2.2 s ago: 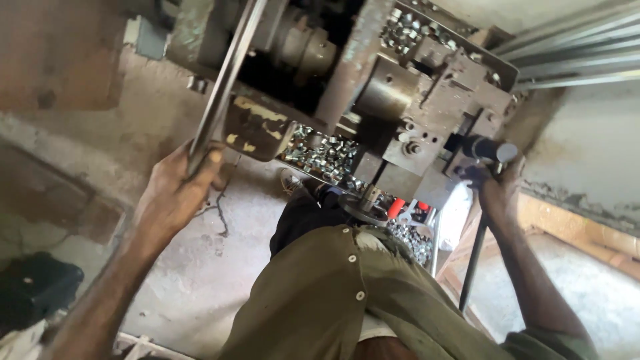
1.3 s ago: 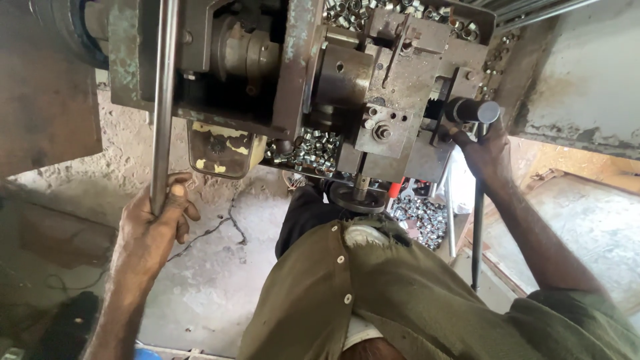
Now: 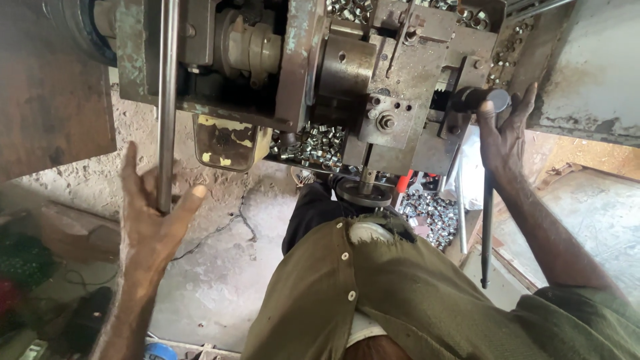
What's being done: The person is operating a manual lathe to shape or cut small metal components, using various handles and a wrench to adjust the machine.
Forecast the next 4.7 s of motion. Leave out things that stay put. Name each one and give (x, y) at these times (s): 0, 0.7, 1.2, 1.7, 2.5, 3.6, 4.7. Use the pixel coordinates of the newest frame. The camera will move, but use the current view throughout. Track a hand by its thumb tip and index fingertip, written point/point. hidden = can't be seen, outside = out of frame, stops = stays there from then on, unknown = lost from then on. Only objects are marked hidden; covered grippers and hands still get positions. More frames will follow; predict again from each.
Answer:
long steel clamping lever with red cloth: (168, 82) (170, 88) (171, 98) (156, 106) (142, 89) (165, 52) (164, 69)
black feed lever with round hub: (488, 190) (486, 193) (485, 195) (478, 185) (470, 184) (495, 114) (484, 104)
left hand: (206, 192)/(139, 146) (183, 204)/(95, 152) (191, 201)/(99, 160) (198, 182)/(119, 141) (189, 177)/(165, 149) (202, 189)/(135, 132) (115, 201)/(94, 193)
right hand: (478, 106)/(539, 85) (492, 106)/(529, 87) (481, 108)/(520, 88) (467, 109)/(479, 94) (464, 111)/(486, 90) (493, 98)/(502, 95) (486, 97)/(485, 111)

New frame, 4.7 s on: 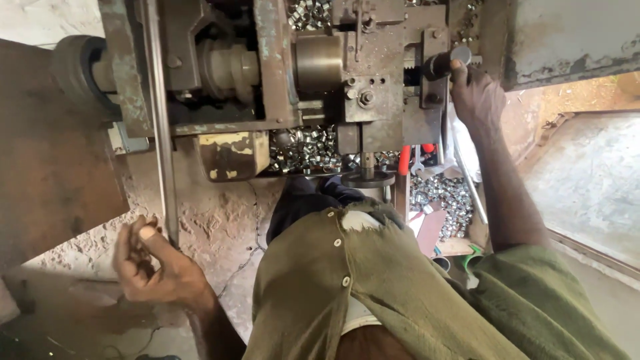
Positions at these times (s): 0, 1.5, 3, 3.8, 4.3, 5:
long steel clamping lever with red cloth: (160, 110) (136, 102) (122, 127) (126, 127) (124, 128) (132, 107)
black feed lever with round hub: (461, 70) (465, 146) stops
open-ended steel wrench: (417, 162) (417, 162) (414, 154) (433, 128) hidden hidden
left hand: (142, 236)/(122, 233) (146, 221)/(171, 224) (138, 236)/(166, 237) (137, 232)/(164, 239) (139, 232)/(169, 239) (134, 229)/(151, 229)
right hand: (457, 60)/(461, 74) (380, 245)/(380, 232) (386, 150)/(394, 144) (414, 131)/(424, 119) (423, 164)/(428, 156) (389, 217)/(387, 215)

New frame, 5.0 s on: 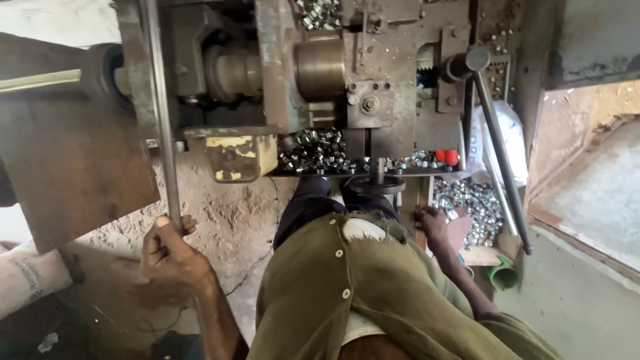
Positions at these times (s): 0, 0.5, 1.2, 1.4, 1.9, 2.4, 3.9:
left hand: (159, 219)/(175, 219) (138, 224)/(152, 219) (118, 235)/(151, 221) (138, 226)/(161, 221) (177, 221)/(183, 218) (180, 225)/(183, 219) (180, 227)/(190, 223)
right hand: (414, 219)/(412, 217) (384, 175)/(383, 173) (357, 186)/(364, 191) (358, 186)/(363, 189) (351, 195)/(355, 187) (352, 198)/(355, 190) (357, 196)/(358, 189)

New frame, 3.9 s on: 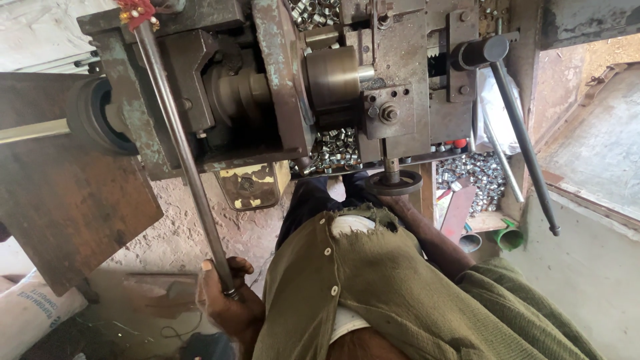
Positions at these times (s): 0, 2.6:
long steel clamping lever with red cloth: (183, 155) (145, 155)
left hand: (227, 268)/(235, 262) (110, 259)/(73, 274)
right hand: (369, 189)/(369, 181) (372, 210)/(373, 205)

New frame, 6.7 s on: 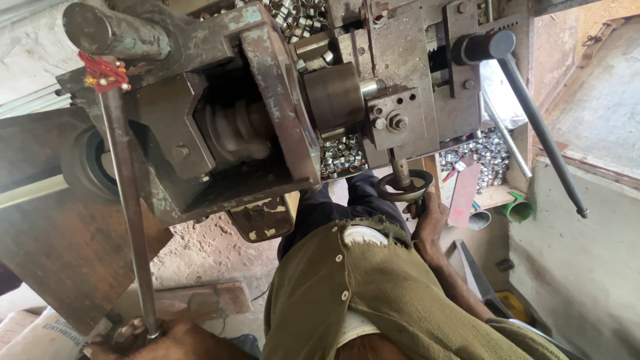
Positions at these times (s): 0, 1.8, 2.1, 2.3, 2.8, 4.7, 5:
right hand: (432, 188)/(415, 198) (447, 175)/(431, 193) (400, 185)/(396, 193) (390, 186)/(393, 182) (409, 187)/(406, 180) (446, 190)/(420, 206) (454, 189)/(429, 206)

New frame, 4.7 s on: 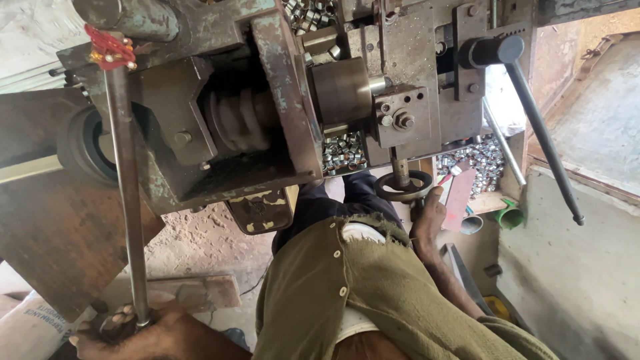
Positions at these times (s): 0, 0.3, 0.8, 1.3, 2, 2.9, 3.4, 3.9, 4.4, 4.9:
left hand: (115, 304)/(67, 354) (107, 287)/(70, 317) (77, 342)/(94, 318) (93, 346)/(84, 327) (136, 317)/(94, 344) (75, 344)/(90, 318) (77, 340)/(91, 323) (71, 346)/(86, 326) (71, 345)/(85, 326) (78, 341)/(91, 322)
right hand: (439, 189)/(413, 205) (447, 189)/(421, 205) (452, 186)/(421, 201) (439, 186)/(419, 207) (383, 199)/(380, 182) (402, 206)/(403, 198) (399, 202)/(396, 207) (444, 186)/(419, 207) (423, 191)/(408, 209) (412, 208)/(405, 208)

